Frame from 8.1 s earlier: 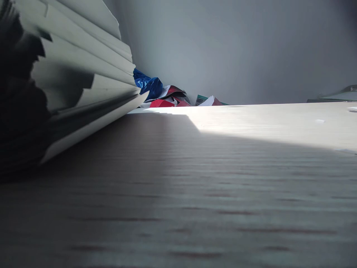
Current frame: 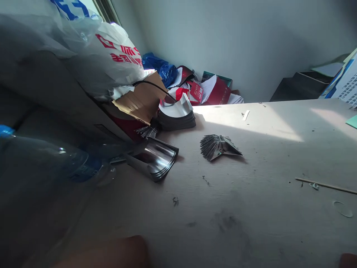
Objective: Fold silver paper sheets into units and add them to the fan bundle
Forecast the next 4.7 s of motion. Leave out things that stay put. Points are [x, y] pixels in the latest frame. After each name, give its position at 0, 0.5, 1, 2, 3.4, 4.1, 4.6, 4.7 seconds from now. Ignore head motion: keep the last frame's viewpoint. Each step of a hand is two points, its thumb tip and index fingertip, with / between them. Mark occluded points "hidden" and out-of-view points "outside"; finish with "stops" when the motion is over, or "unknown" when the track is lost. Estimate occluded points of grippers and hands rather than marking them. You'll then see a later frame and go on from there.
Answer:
silver paper sheet: [156, 156] [156, 156] [156, 156] [164, 154] [205, 171] [208, 163] [214, 170] [214, 172]

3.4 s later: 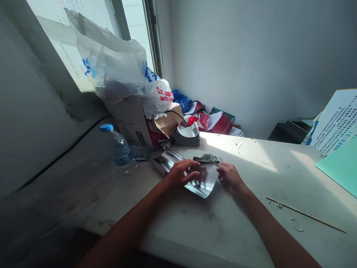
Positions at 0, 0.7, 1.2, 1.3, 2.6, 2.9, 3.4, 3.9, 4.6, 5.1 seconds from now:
silver paper sheet: [202, 179] [205, 172] [210, 181] [209, 183] [208, 190] [207, 191] [209, 192] [210, 189] stops
left hand: [198, 174]/[199, 167] [201, 166]/[202, 163] [195, 164]/[197, 157] [195, 168]/[199, 164] [186, 175]/[193, 175] [192, 172]/[196, 176] [199, 184]/[200, 182] [201, 184]/[204, 181] [201, 181]/[203, 178] [199, 181]/[205, 175]
right hand: [216, 168]/[219, 171] [224, 157]/[213, 157] [211, 171]/[211, 170] [212, 174]/[210, 170] [216, 175]/[216, 171] [216, 176]/[214, 168] [216, 176]/[213, 168] [209, 168]/[211, 165] [207, 176]/[200, 167] [210, 177]/[201, 173]

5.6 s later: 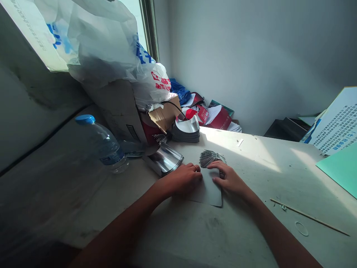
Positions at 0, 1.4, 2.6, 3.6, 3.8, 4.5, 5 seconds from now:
silver paper sheet: [207, 188] [205, 191] [199, 185] [202, 184] [203, 183] [203, 185] [196, 192]
left hand: [196, 182]/[201, 182] [199, 188]/[203, 183] [189, 180]/[195, 177] [199, 180]/[202, 181] [202, 186]/[204, 183] [198, 191]/[202, 181] [185, 195]/[188, 193]
right hand: [215, 179]/[207, 170] [209, 177]/[209, 173] [201, 183]/[196, 171] [202, 184]/[196, 172] [203, 182]/[197, 172] [204, 184]/[201, 179] [201, 193]/[188, 186]

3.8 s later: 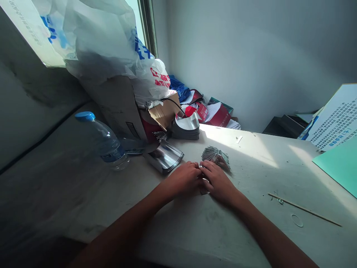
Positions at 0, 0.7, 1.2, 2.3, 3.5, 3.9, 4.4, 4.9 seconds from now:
silver paper sheet: [202, 179] [203, 182] [196, 188] [193, 190] [196, 193] stops
left hand: [201, 182]/[203, 179] [198, 187]/[202, 178] [185, 191]/[189, 189] [182, 190]/[186, 190] [189, 183]/[185, 181] [190, 183]/[184, 181] [189, 183]/[184, 182] [185, 188]/[183, 184]
right hand: [202, 179]/[197, 169] [204, 181]/[201, 175] [201, 189]/[188, 182] [196, 196]/[188, 182] [198, 204]/[189, 180] [197, 204]/[189, 179] stops

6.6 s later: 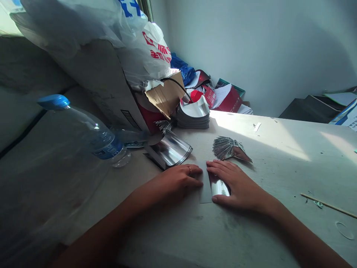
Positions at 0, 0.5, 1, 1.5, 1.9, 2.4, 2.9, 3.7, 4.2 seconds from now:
left hand: [189, 190]/[204, 187] [190, 191]/[204, 188] [191, 193]/[199, 194] [190, 193]/[196, 195] [190, 192]/[196, 196] [191, 191]/[198, 193] [191, 191]/[198, 193] [189, 192]/[198, 194] [191, 188]/[206, 184]
right hand: [213, 199]/[205, 171] [212, 201]/[204, 170] [209, 204]/[203, 173] stops

